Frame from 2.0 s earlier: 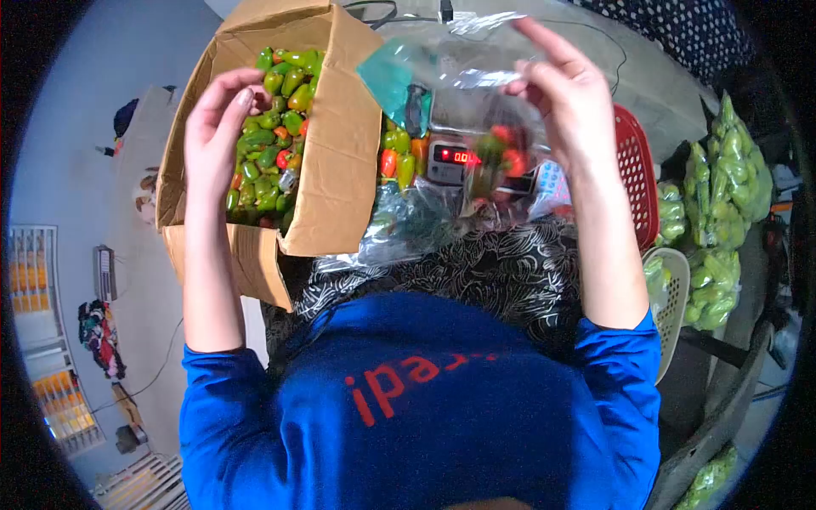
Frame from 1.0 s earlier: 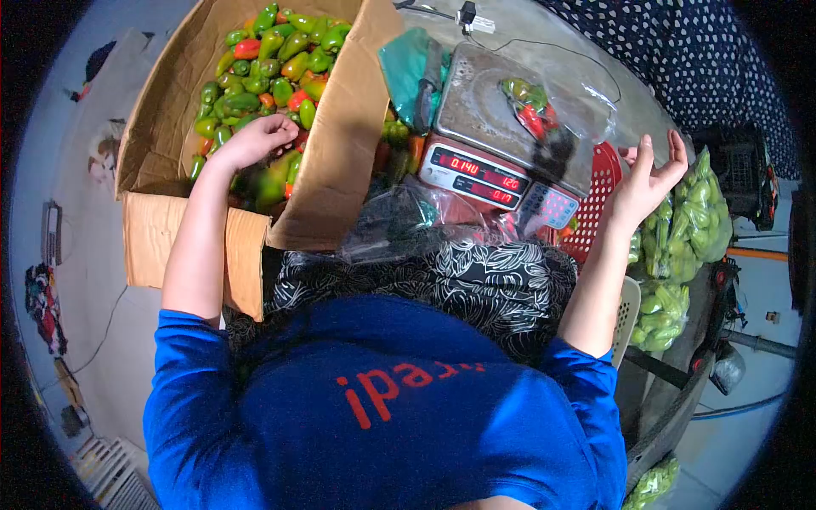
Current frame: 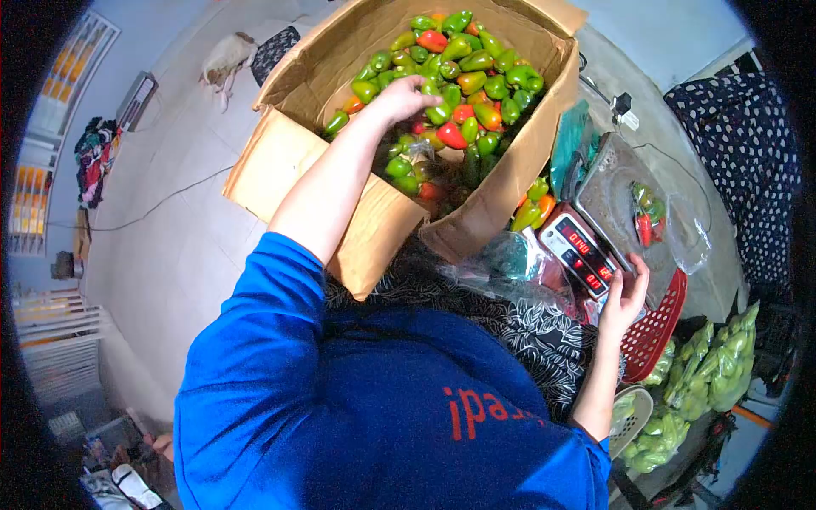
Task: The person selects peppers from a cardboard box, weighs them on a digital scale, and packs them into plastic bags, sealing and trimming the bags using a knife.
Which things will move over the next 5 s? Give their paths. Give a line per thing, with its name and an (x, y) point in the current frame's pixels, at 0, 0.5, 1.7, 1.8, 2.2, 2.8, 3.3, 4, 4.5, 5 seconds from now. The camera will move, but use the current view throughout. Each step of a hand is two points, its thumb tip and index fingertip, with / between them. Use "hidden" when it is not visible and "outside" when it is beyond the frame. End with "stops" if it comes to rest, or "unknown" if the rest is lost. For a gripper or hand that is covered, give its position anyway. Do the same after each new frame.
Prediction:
light green pepper: hidden hidden (598, 174) (595, 199) (635, 216) (650, 225) (650, 225) (638, 220) (686, 247) (699, 242)
left hand: (443, 107)/(431, 90) (463, 121)/(463, 111) (552, 177)/(569, 163) (558, 189)/(582, 178) (548, 161)/(575, 141) (546, 160)/(567, 148) (548, 161)/(564, 152) (537, 157)/(562, 152) (545, 160)/(560, 155) (586, 189)/(591, 177)
right hand: (618, 272)/(630, 257) (600, 266)/(600, 259) (600, 215)/(604, 185) (587, 211)/(587, 182) (623, 232)/(635, 209) (516, 266)/(522, 244) (516, 269)/(516, 248) (622, 234)/(638, 221) (675, 254)/(695, 245) (725, 252)/(733, 223)

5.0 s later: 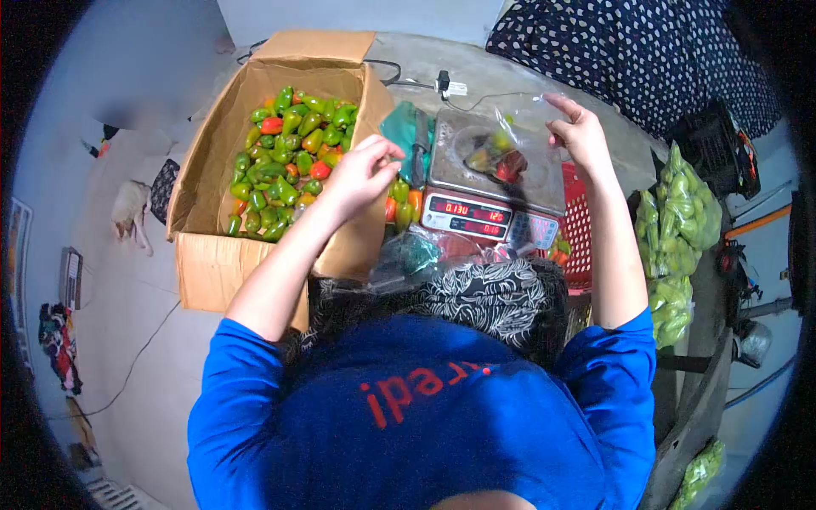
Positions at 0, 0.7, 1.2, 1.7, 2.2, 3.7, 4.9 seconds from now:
clear plastic bag of peppers: (502, 147) (550, 326) (552, 301) (555, 306) (550, 306) (515, 384) (521, 355)
left hand: (396, 169)/(397, 158) (499, 332)/(500, 296) (504, 306)/(518, 285) (517, 310)/(525, 289) (496, 297)/(503, 289) (542, 331)/(544, 323) (586, 328)/(593, 303)
right hand: (551, 126)/(547, 100) (606, 322)/(605, 265) (596, 306)/(592, 259) (598, 316)/(595, 267) (602, 314)/(599, 267) (511, 383)/(504, 332) (478, 360)/(467, 335)

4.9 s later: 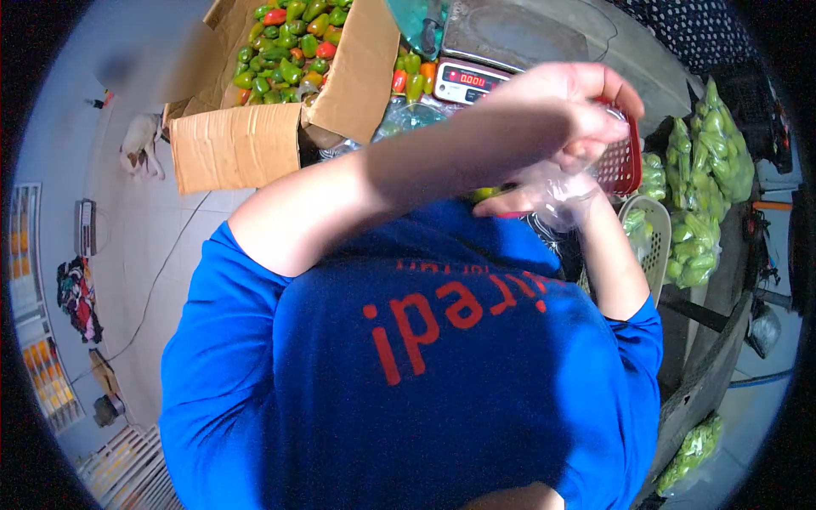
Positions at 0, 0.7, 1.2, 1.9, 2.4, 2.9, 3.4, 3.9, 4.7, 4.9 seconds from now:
clear plastic bag of peppers: (542, 191) (504, 212) (490, 240) (514, 137) (513, 177) (513, 149) (530, 152) (525, 155) (487, 207) (451, 217)
left hand: (626, 135)/(631, 120) (529, 162)/(534, 145) (592, 130)/(592, 141) (520, 174)/(522, 114) (493, 172)/(515, 137) (500, 177)/(512, 128) (483, 160)/(502, 105) (476, 138)/(483, 100) (521, 139)/(541, 129) (400, 0)/(424, 26)
right hand: (490, 217)/(476, 188) (502, 170)/(483, 186) (472, 193)/(458, 181) (546, 135)/(526, 119) (576, 132)/(527, 101) (591, 126)/(539, 91) (599, 119)/(553, 83) (583, 114)/(541, 87) (468, 179)/(459, 188) (465, 185)/(446, 190)

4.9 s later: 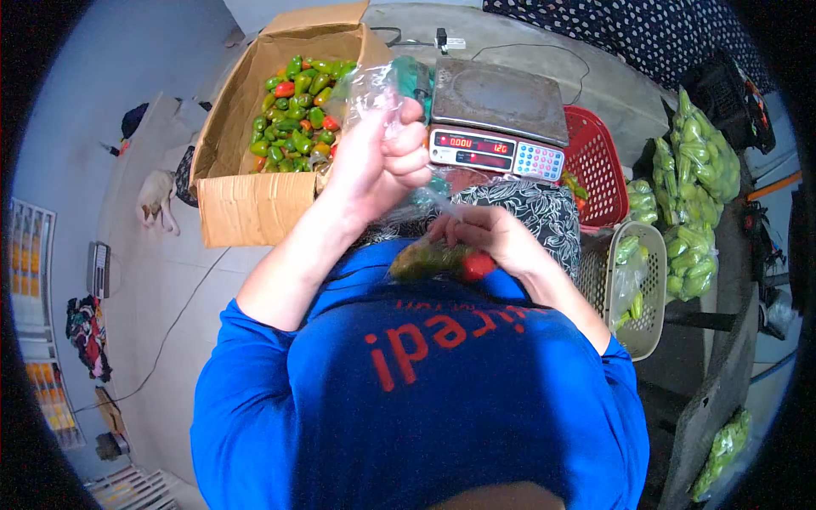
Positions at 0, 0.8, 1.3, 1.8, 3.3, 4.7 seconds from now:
clear plastic bag of peppers: (440, 255) (434, 218) (439, 134) (392, 125) (375, 236) (235, 6)
left hand: (390, 94)/(407, 115) (411, 174)/(422, 199) (254, 93)/(287, 122) (361, 1)/(386, 35) (178, 64)/(254, 124) (219, 155)/(286, 144)
right hand: (451, 231)/(438, 237) (441, 205)/(425, 186) (387, 165)/(393, 92) (420, 106)/(399, 58) (548, 53)/(428, 118) (426, 41)/(333, 4)

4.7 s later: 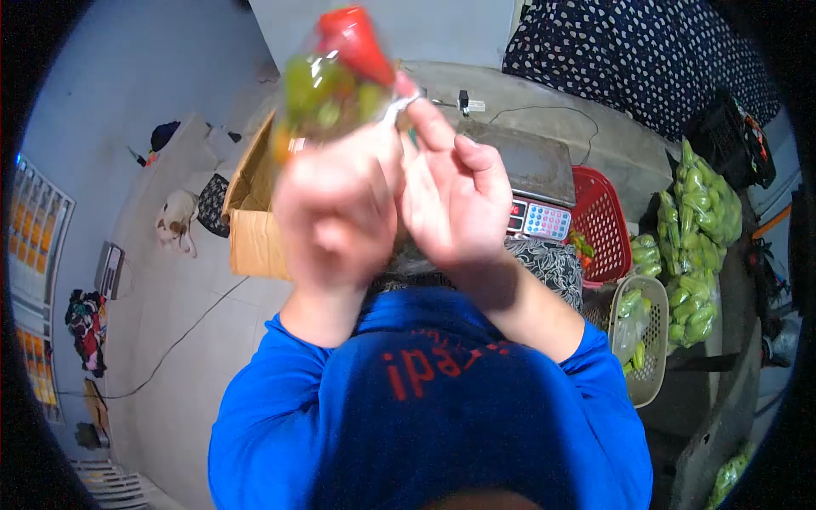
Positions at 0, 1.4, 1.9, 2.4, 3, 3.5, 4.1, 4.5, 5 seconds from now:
clear plastic bag of peppers: (334, 87) (582, 386) (489, 290) (495, 263) (512, 293) (519, 298) (518, 299) (528, 292) (526, 293)
left hand: (351, 206)/(371, 202) (468, 483)/(470, 439) (433, 151)/(466, 245) (526, 231)/(521, 234) (512, 282)/(516, 279) (519, 283)/(518, 284) (524, 293)/(521, 286) (526, 292)/(528, 275) (533, 287)/(534, 281)
right hand: (462, 132)/(395, 90) (661, 304)/(606, 356) (564, 315)/(492, 259) (502, 304)/(516, 260) (513, 302)/(513, 284) (532, 288)/(531, 285) (528, 286)/(529, 281) (540, 280)/(538, 262) (558, 268)/(550, 282)

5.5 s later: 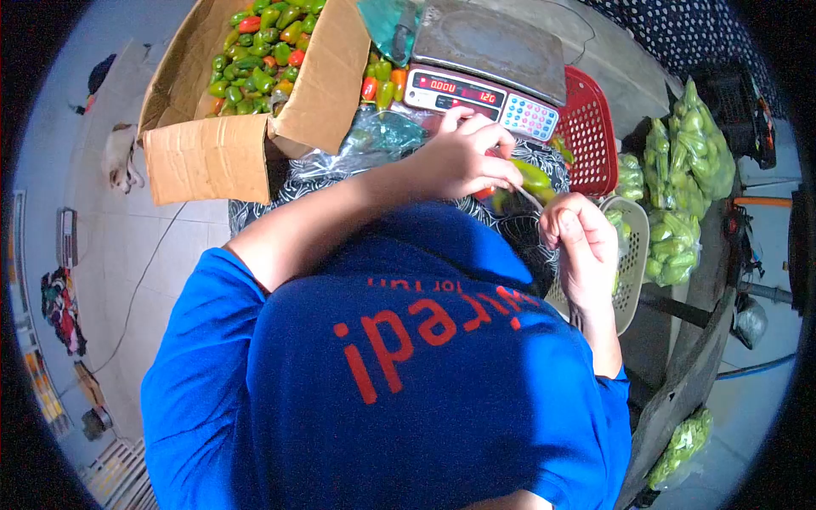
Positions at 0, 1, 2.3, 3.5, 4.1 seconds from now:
clear plastic bag of peppers: (516, 185) (345, 48) (357, 51) (367, 53) (364, 54)
black-handled knife: (404, 34) (404, 34) (410, 19) (341, 96) (342, 103)
left hand: (498, 188)/(507, 183) (332, 31)/(339, 31) (328, 32)/(326, 34) stops
right hand: (561, 207)/(548, 228) (444, 202)/(439, 190) (400, 29)/(409, 23) (338, 99)/(360, 68) (339, 97)/(347, 97)

